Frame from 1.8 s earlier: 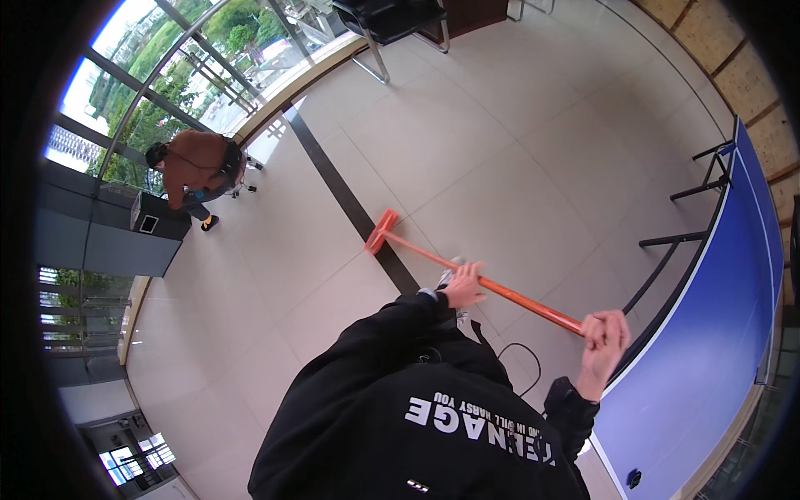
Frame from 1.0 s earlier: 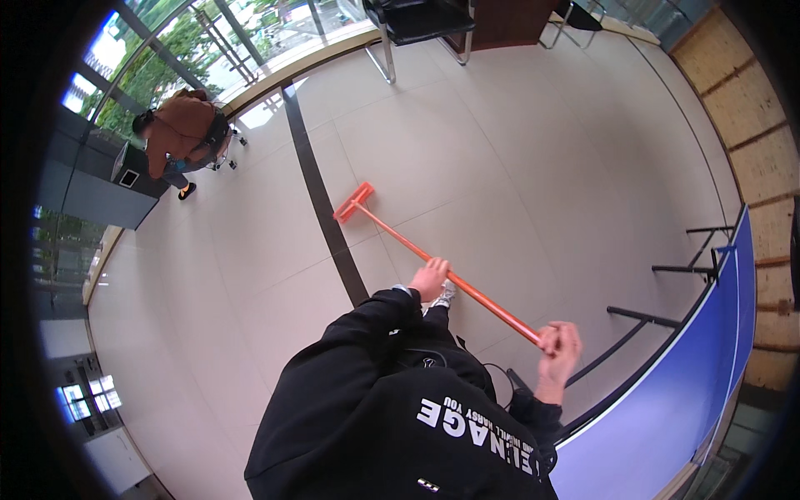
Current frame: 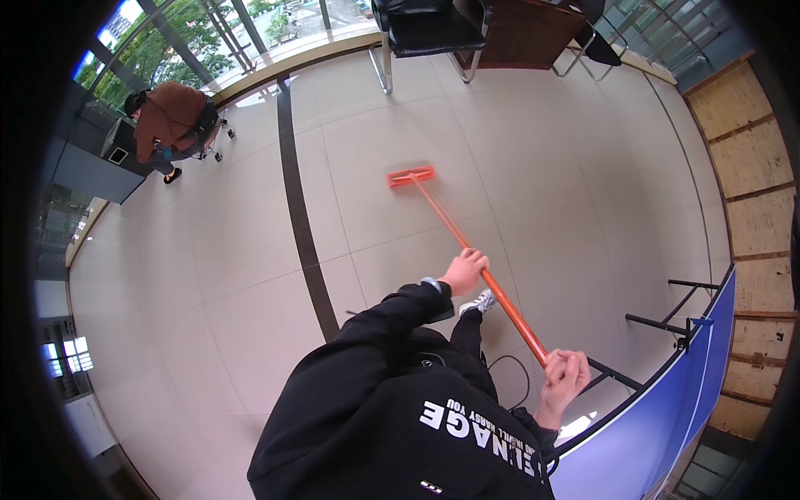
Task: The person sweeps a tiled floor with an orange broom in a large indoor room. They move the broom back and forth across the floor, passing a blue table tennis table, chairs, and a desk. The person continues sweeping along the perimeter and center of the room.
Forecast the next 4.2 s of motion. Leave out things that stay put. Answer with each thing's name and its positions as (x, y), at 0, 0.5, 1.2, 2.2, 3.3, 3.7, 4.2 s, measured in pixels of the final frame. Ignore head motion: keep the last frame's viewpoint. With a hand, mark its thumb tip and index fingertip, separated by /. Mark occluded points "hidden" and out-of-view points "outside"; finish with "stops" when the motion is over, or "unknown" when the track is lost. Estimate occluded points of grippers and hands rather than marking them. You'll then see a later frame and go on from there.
orange broom: (472, 257) (428, 239) (561, 197) (532, 113) (537, 105) (627, 120) (601, 127)
left hand: (475, 275)/(484, 268) (434, 261)/(424, 237) (554, 227)/(561, 213) (532, 150)/(531, 127) (531, 142)/(530, 124) (614, 149)/(620, 138) (585, 151)/(586, 138)
right hand: (549, 356)/(552, 359) (545, 260)/(535, 271) (666, 248)/(658, 255) (629, 125)/(624, 131) (631, 100)/(626, 106) (705, 130)/(700, 132) (677, 128)/(673, 131)

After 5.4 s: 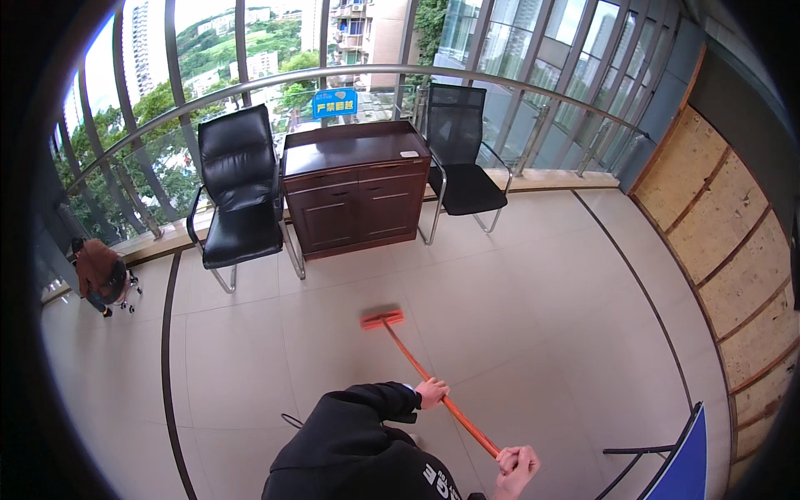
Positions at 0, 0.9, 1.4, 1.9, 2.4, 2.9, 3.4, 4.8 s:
orange broom: (434, 387) (395, 391) (517, 378) (492, 360) (532, 348) (567, 343) (543, 331) (557, 250)
left hand: (441, 401)/(442, 396) (412, 404)/(412, 400) (531, 395)/(530, 387) (495, 370)/(489, 360) (534, 365)/(531, 345) (561, 362)/(564, 347) (533, 351)/(534, 338) (557, 272)/(554, 271)
right hand: (519, 448)/(507, 456) (510, 405)/(502, 413) (649, 381)/(639, 386) (602, 329)/(595, 336) (638, 321)/(634, 332) (672, 315)/(666, 325) (645, 298)/(639, 309) (640, 217)/(635, 224)

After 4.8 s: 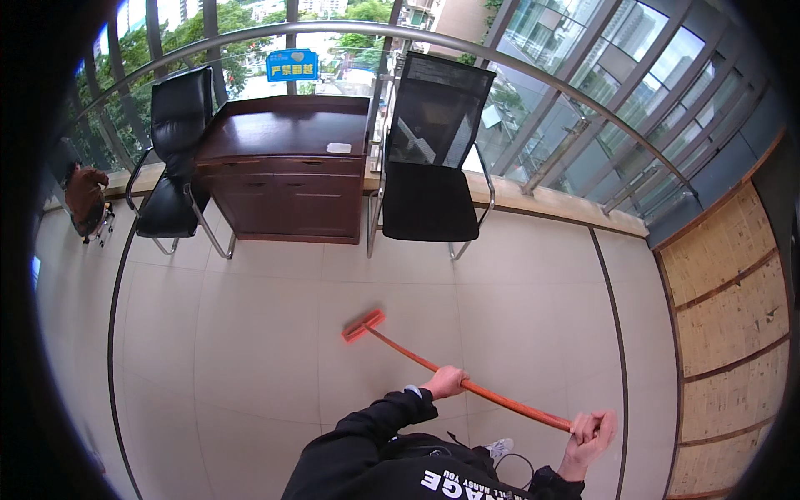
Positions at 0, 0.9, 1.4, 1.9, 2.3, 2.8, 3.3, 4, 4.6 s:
orange broom: (456, 380) (476, 380) (571, 377) (534, 374) (584, 344) (592, 297) (590, 296) (604, 292) (596, 258)
left hand: (465, 387)/(462, 385) (475, 383)/(476, 375) (558, 387)/(559, 382) (517, 382)/(513, 378) (569, 357)/(575, 357) (577, 312)/(581, 313) (582, 314)/(583, 313) (614, 327)/(618, 319) (609, 297)/(612, 282)
right hand: (613, 415)/(595, 424) (592, 397)/(581, 404) (658, 403)/(646, 411) (619, 380)/(614, 385) (664, 355)/(658, 363) (663, 317)/(656, 321) (654, 323)/(649, 322) (650, 327)/(643, 320) (619, 290)/(614, 286)

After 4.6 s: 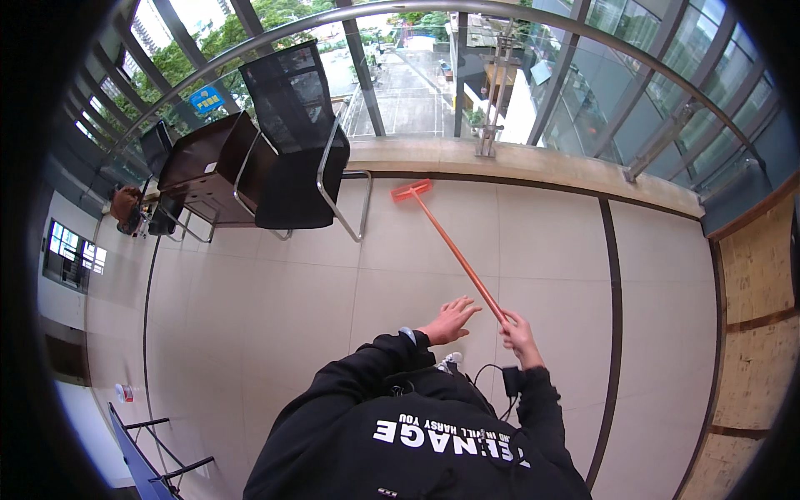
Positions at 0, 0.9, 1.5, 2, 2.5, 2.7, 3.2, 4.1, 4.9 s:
orange broom: (462, 260) (508, 277) (530, 324) (523, 249) (543, 250) (540, 232) (573, 223) (609, 229) (673, 222)
left hand: (465, 333)/(480, 309) (476, 338)/(489, 329) (511, 317)/(524, 312) (518, 288)/(535, 279) (536, 273)/(549, 268) (532, 257)/(546, 249) (564, 259)/(568, 236) (600, 258)/(600, 243) (660, 251)/(664, 241)
right hand: (504, 323)/(502, 314) (538, 356)/(538, 346) (583, 447)/(583, 440) (567, 336)/(567, 330) (639, 313)/(635, 323) (640, 275)/(634, 284) (679, 251)/(671, 264) (698, 246)/(692, 255) (745, 237)/(739, 251)

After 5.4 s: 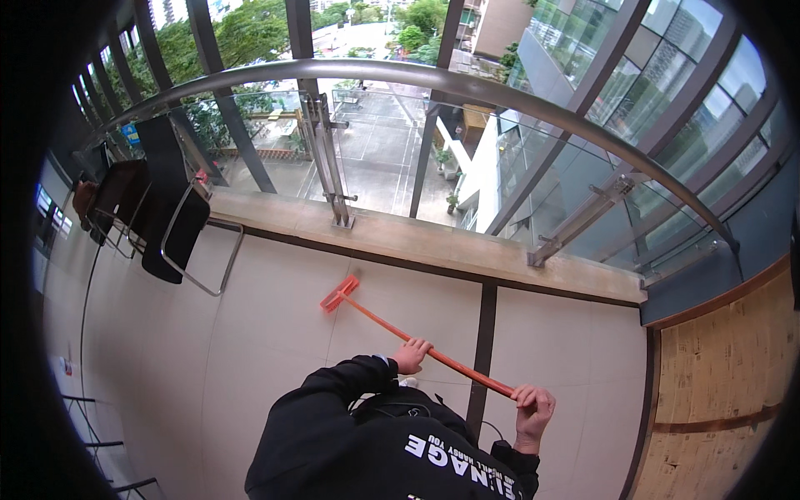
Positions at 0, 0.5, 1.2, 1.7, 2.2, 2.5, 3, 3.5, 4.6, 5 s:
orange broom: (422, 347) (495, 369) (529, 385) (488, 390) (570, 414) (522, 401) (455, 414) (543, 411) (402, 463) (400, 476)
left hand: (420, 369)/(431, 347) (487, 392)/(498, 366) (515, 396)/(524, 377) (488, 404)/(489, 376) (562, 421)/(576, 411) (515, 403)/(518, 394) (461, 404)/(453, 390) (546, 414)/(550, 400) (414, 455)/(406, 440) (411, 451)/(406, 446)
right hand: (543, 391)/(529, 406) (620, 409)/(607, 425) (644, 395)/(635, 407) (596, 394)/(592, 404) (693, 417)/(681, 432) (643, 389)/(636, 401) (560, 399)/(561, 410) (679, 384)/(670, 398) (518, 420)/(522, 437) (515, 459)/(518, 472)

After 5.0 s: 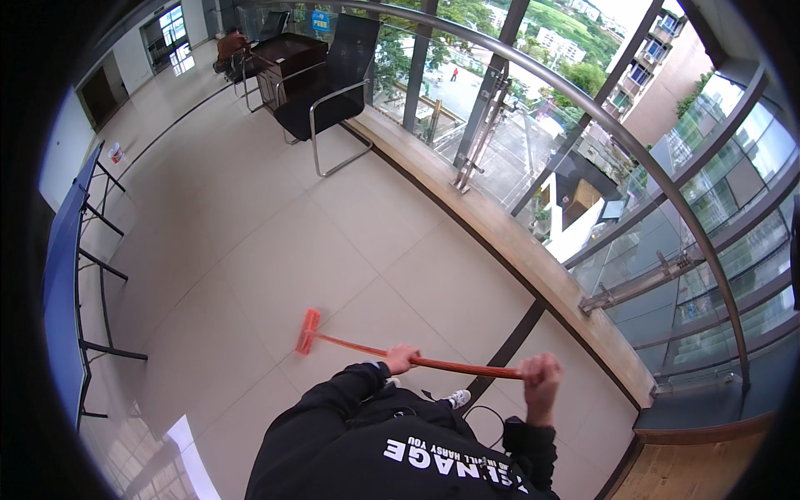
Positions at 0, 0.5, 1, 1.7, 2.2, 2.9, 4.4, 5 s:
orange broom: (410, 360) (459, 353) (373, 372) (468, 353) (386, 375) (511, 447) (528, 483) (452, 453)
left hand: (417, 365)/(417, 358) (463, 359)/(461, 351) (382, 379)/(378, 372) (473, 358)/(470, 350) (394, 378)/(387, 372) (507, 440)/(512, 433) (515, 486)/(530, 476) (442, 451)/(448, 436)
right hand: (550, 354)/(543, 376) (620, 356)/(602, 380) (489, 334)/(490, 357) (631, 373)/(606, 391) (515, 339)/(511, 363) (623, 498)/outside outside (553, 482)/(544, 488)

